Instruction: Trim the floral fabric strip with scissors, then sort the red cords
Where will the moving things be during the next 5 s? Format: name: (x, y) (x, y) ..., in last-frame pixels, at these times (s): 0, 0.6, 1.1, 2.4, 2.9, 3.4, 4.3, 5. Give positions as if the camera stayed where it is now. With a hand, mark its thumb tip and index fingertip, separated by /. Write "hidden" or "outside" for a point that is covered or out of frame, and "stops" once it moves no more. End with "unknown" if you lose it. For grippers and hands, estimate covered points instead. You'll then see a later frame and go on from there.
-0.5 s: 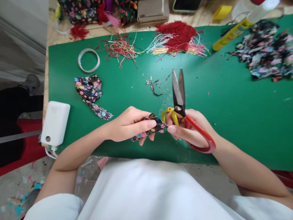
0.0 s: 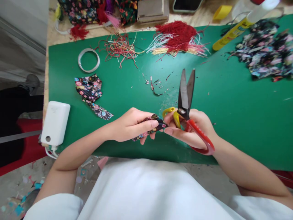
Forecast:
scissors with red and yellow handles: (186, 117) (213, 92) (212, 93) (215, 96) (197, 103) (188, 109) (173, 126) (172, 126)
black floral fabric strip: (152, 126) (157, 102) (158, 102) (158, 106) (155, 108) (155, 110) (158, 126) (157, 124)
left hand: (166, 122)/(154, 135) (145, 96)/(148, 98) (150, 99)/(147, 97) (151, 102)/(151, 101) (147, 98)/(149, 99) (146, 94)/(149, 100) (162, 107)/(150, 117) (162, 105)/(150, 116)
right hand: (157, 128)/(166, 127) (175, 106)/(178, 109) (175, 108)/(180, 109) (167, 109)/(180, 108) (163, 115)/(174, 115) (161, 117)/(172, 120) (169, 141)/(154, 131) (167, 137)/(155, 132)

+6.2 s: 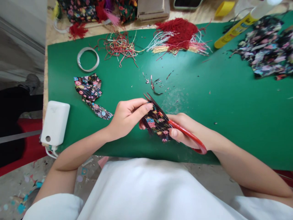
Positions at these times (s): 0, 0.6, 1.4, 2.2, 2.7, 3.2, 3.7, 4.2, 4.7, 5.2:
right hand: (169, 134)/(162, 135) (167, 131)/(164, 135) (173, 137)/(158, 134) (170, 133)/(169, 136) (176, 128)/(165, 136) (173, 134)/(162, 136) (170, 135)/(157, 133) (174, 134)/(170, 137) (175, 133)/(172, 137) (171, 133)/(163, 135)

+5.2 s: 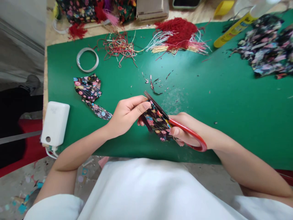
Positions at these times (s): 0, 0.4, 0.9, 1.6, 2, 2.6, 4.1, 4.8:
scissors with red and yellow handles: (174, 122) (177, 120) (179, 121) (177, 125) (175, 124) (173, 123) (173, 123) (182, 94)
black floral fabric strip: (157, 122) (160, 123) (159, 120) (157, 118) (155, 117) (155, 115) stops
left hand: (156, 101)/(147, 112) (157, 102)/(149, 112) (159, 107)/(149, 110) (162, 105)/(148, 108) (161, 106)/(149, 107) (159, 106)/(147, 106) (160, 106)/(148, 106) (156, 99)/(147, 105)
right hand: (170, 133)/(163, 135) (178, 127)/(168, 133) (179, 134)/(163, 130) (174, 136)/(168, 133) (172, 134)/(169, 133) (172, 134)/(171, 133) (168, 132)/(169, 133) (168, 99)/(185, 105)

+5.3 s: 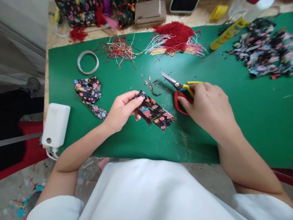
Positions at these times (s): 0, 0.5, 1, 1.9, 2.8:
black floral fabric strip: (155, 112) (160, 106) (170, 99) (156, 88) (96, 19)
left hand: (152, 96)/(143, 104) (151, 97)/(146, 101) (158, 104)/(150, 113) (158, 111)/(152, 108) (107, 38)/(105, 44)
right hand: (181, 99)/(190, 91) (184, 103)/(185, 118) (203, 88)/(186, 111) (192, 12)/(198, 2) (183, 1)/outside

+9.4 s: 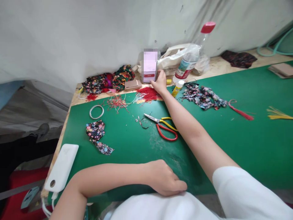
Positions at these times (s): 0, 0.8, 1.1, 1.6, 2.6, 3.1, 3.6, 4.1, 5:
right hand: (152, 81)/(155, 71) (149, 79)/(153, 65) (148, 80)/(152, 65) (146, 80)/(150, 66) (147, 80)/(151, 66) (146, 80)/(149, 67) (145, 78)/(148, 69) (153, 74)/(151, 69) (155, 71)/(152, 68)

